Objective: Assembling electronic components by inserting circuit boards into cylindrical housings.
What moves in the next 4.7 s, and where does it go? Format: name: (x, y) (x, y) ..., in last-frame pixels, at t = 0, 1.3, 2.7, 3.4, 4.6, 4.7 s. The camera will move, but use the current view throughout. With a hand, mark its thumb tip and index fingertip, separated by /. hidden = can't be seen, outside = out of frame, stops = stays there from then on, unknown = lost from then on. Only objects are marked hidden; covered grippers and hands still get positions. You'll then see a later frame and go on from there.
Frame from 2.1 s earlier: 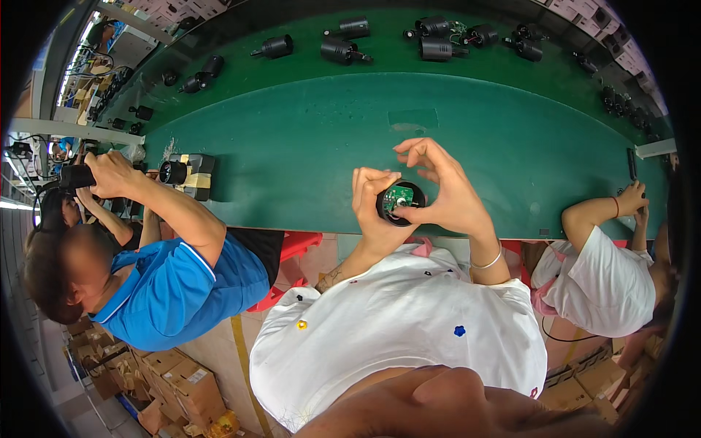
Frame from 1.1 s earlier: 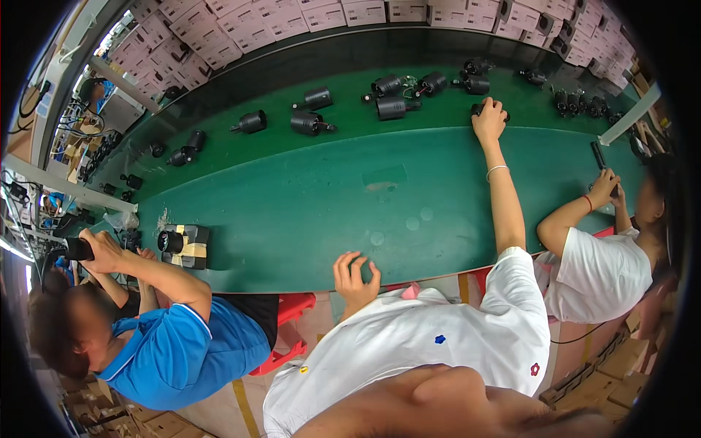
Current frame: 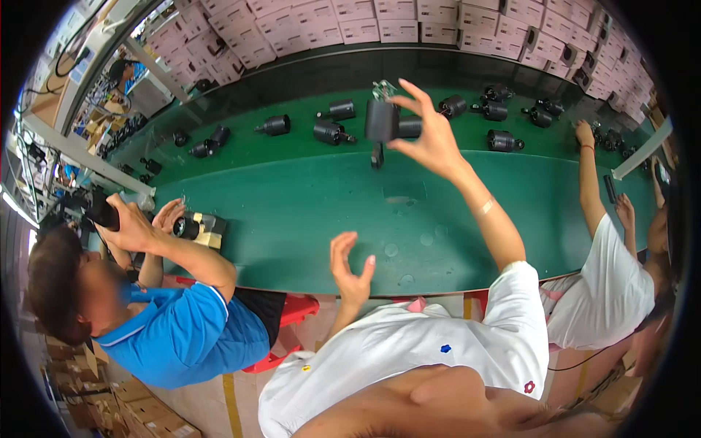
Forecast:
black cylindrical camera housing: (381, 120) (417, 277) (421, 271) (424, 267) (420, 257) (420, 258)
green circuit board with wires: (383, 91) (441, 233) (441, 235) (432, 260) (421, 257) (421, 258)
left hand: (372, 259)/(354, 236) (425, 306)/(423, 237) (434, 291)/(428, 241) (442, 275)/(437, 227) (433, 271)/(430, 222) (433, 272)/(431, 222)
right hand: (398, 144)/(402, 85) (443, 225)/(443, 224) (440, 242)/(445, 234) (442, 266)/(435, 266) (424, 262)/(425, 259) (423, 262)/(426, 260)

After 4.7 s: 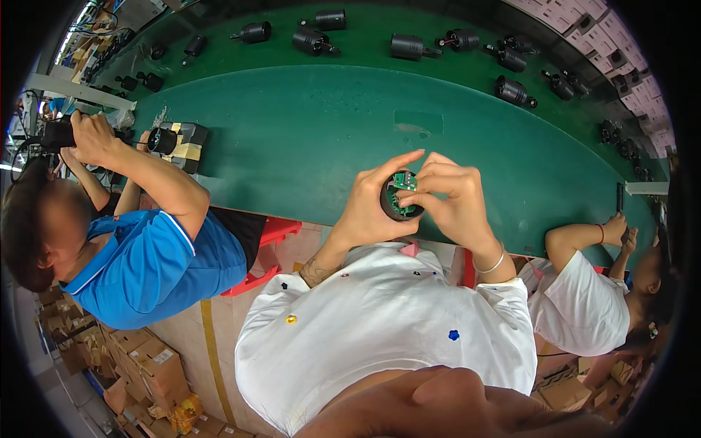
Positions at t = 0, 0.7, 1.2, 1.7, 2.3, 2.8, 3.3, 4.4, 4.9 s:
black cylindrical camera housing: (403, 196) (406, 207) (413, 212) (407, 197) (421, 197) (417, 192) (421, 200) (423, 198) (429, 194)
green circuit board with wires: (404, 196) (405, 206) (412, 208) (406, 195) (417, 196) (420, 189) (428, 198) (426, 195) (432, 190)
left hand: (415, 215)/(422, 156) (420, 217)/(403, 143) (428, 216)/(425, 158) (430, 204)/(399, 135) (429, 201)/(430, 150) (431, 208)/(435, 163) (442, 207)/(431, 179) (431, 194)/(428, 177) (430, 210)/(438, 178)
right hand: (405, 202)/(409, 200) (410, 216)/(402, 182) (415, 221)/(404, 191) (421, 209)/(426, 180) (421, 199)/(425, 185) (431, 194)/(437, 190) (426, 203)/(433, 200) (415, 211)/(437, 175) (419, 200)/(438, 162)

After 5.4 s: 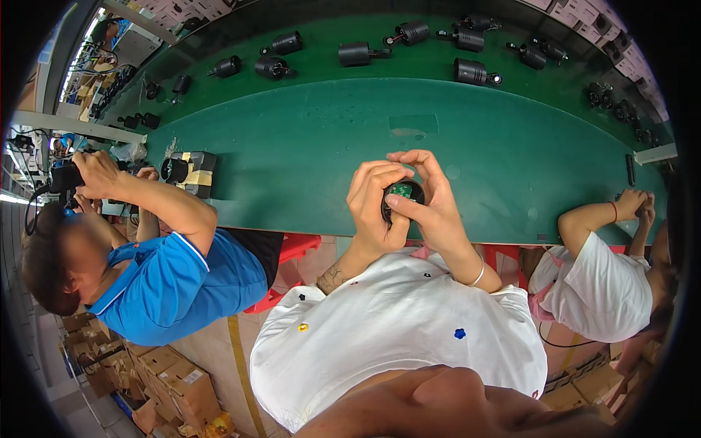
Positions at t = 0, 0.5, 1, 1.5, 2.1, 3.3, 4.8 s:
black cylindrical camera housing: (402, 200) (399, 206) (399, 210) (400, 209) (409, 188) (404, 198) (430, 155)
green circuit board with wires: (400, 195) (392, 204) (393, 207) (393, 205) (408, 193) (407, 192) (435, 159)
left hand: (406, 206)/(408, 174) (399, 217)/(408, 182) (403, 218)/(415, 187) (402, 211)/(413, 194) (405, 187)/(422, 164) (407, 205)/(420, 170) (354, 213)/(398, 155)
right hand: (394, 200)/(399, 159) (395, 197)/(396, 158) (394, 202)/(400, 163) (395, 203)/(416, 174) (407, 182)/(422, 160) (390, 207)/(392, 161) (417, 171)/(420, 128)

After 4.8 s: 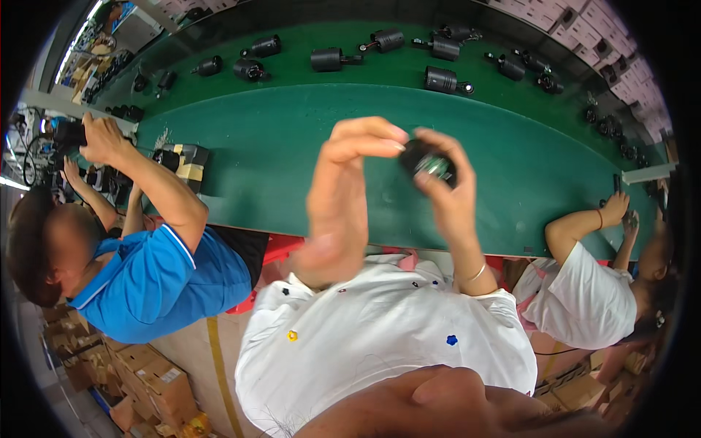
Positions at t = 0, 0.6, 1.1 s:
black cylindrical camera housing: (427, 164) (483, 100) (480, 73)
left hand: (365, 213)/(409, 161) (192, 262)/(213, 255) (169, 278)/(181, 295)
right hand: (415, 179)/(421, 137) (504, 94)/(522, 87) (459, 37)/(465, 23)

